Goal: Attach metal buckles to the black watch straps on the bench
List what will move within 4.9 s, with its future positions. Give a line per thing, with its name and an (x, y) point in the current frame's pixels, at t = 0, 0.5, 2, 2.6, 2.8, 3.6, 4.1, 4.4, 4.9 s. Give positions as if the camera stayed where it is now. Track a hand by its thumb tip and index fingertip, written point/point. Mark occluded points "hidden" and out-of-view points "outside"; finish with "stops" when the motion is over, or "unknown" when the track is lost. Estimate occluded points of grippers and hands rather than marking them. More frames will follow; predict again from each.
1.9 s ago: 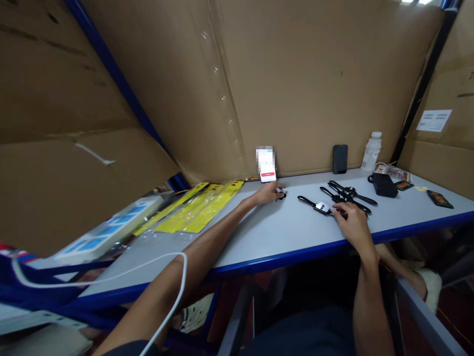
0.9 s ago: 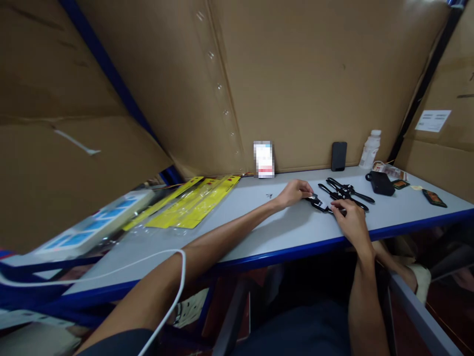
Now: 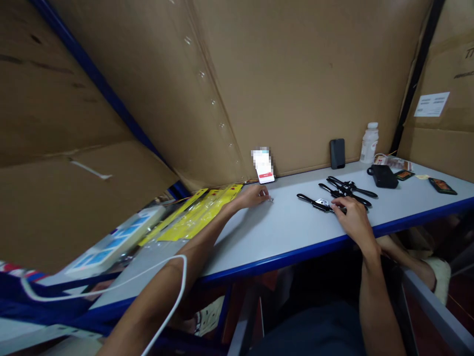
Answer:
left hand: (269, 198)/(268, 197) (270, 200)/(272, 202) (316, 203)/(318, 203) (320, 199)/(323, 202) (320, 198)/(323, 203) stops

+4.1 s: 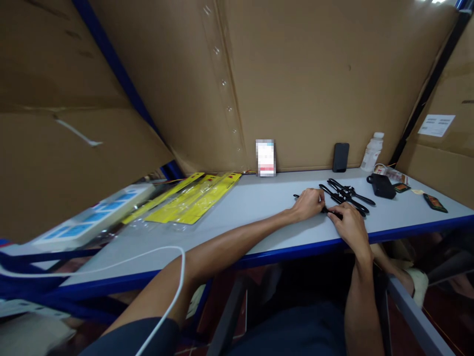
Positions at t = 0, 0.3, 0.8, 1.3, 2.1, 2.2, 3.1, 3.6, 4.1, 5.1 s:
left hand: (319, 202)/(323, 203) (319, 202)/(324, 205) (319, 202)/(325, 204) (319, 200)/(324, 204) (320, 202)/(328, 203) (320, 202)/(327, 204) (320, 204)/(326, 207) (323, 205)/(330, 206) (320, 203)/(333, 190) (318, 197)/(315, 206)

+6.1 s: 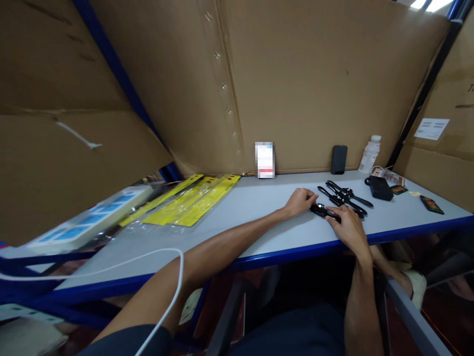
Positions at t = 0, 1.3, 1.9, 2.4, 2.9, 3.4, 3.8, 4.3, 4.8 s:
left hand: (318, 195)/(314, 206) (318, 195)/(312, 206) (318, 195)/(312, 206) (322, 202)/(319, 202) (324, 208)/(323, 210) stops

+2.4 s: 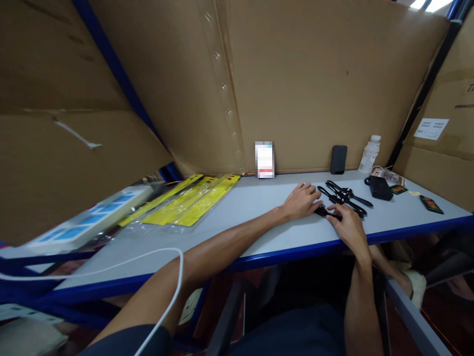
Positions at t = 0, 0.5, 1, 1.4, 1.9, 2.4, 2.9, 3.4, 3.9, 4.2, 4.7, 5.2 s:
left hand: (322, 202)/(319, 202) (324, 208)/(323, 210) (322, 206)/(325, 207) (321, 205)/(325, 207) (319, 206)/(325, 207) (322, 205)/(324, 206) (321, 206)/(328, 208) (311, 203)/(314, 208) (312, 201)/(322, 201) (314, 205)/(325, 208) (314, 203)/(323, 206) (320, 207)/(321, 206)

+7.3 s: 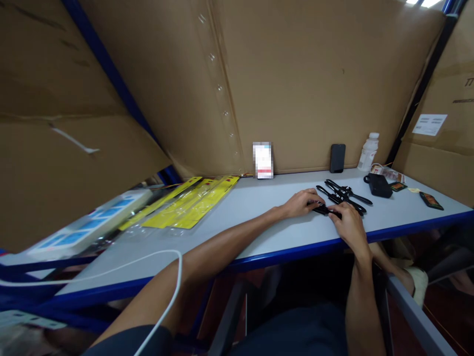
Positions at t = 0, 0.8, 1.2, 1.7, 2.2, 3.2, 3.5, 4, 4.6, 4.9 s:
black wristwatch: (322, 209) (319, 208) (315, 207) (313, 207) (357, 177) (342, 189) (330, 190) stops
black wristwatch: (335, 198) (335, 198) (335, 198) (335, 198) (335, 198) (335, 198) (335, 198) (321, 208) (312, 210) (307, 210)
left hand: (320, 204)/(325, 205) (316, 202)/(322, 207) (313, 191)/(322, 193) (311, 187)/(321, 186) (317, 201)/(323, 201) (319, 203)/(322, 203) (325, 202)/(323, 198) (319, 204)/(317, 201) (312, 207)/(306, 205) (308, 204)/(298, 208)
right hand: (331, 212)/(326, 209) (328, 213)/(324, 211) (328, 215)/(327, 213) (330, 213)/(326, 209) (371, 184)/(369, 182) (363, 195)/(355, 193) (350, 198)/(342, 196) (328, 216)/(324, 210) (324, 215)/(323, 214) (320, 216)/(319, 215)

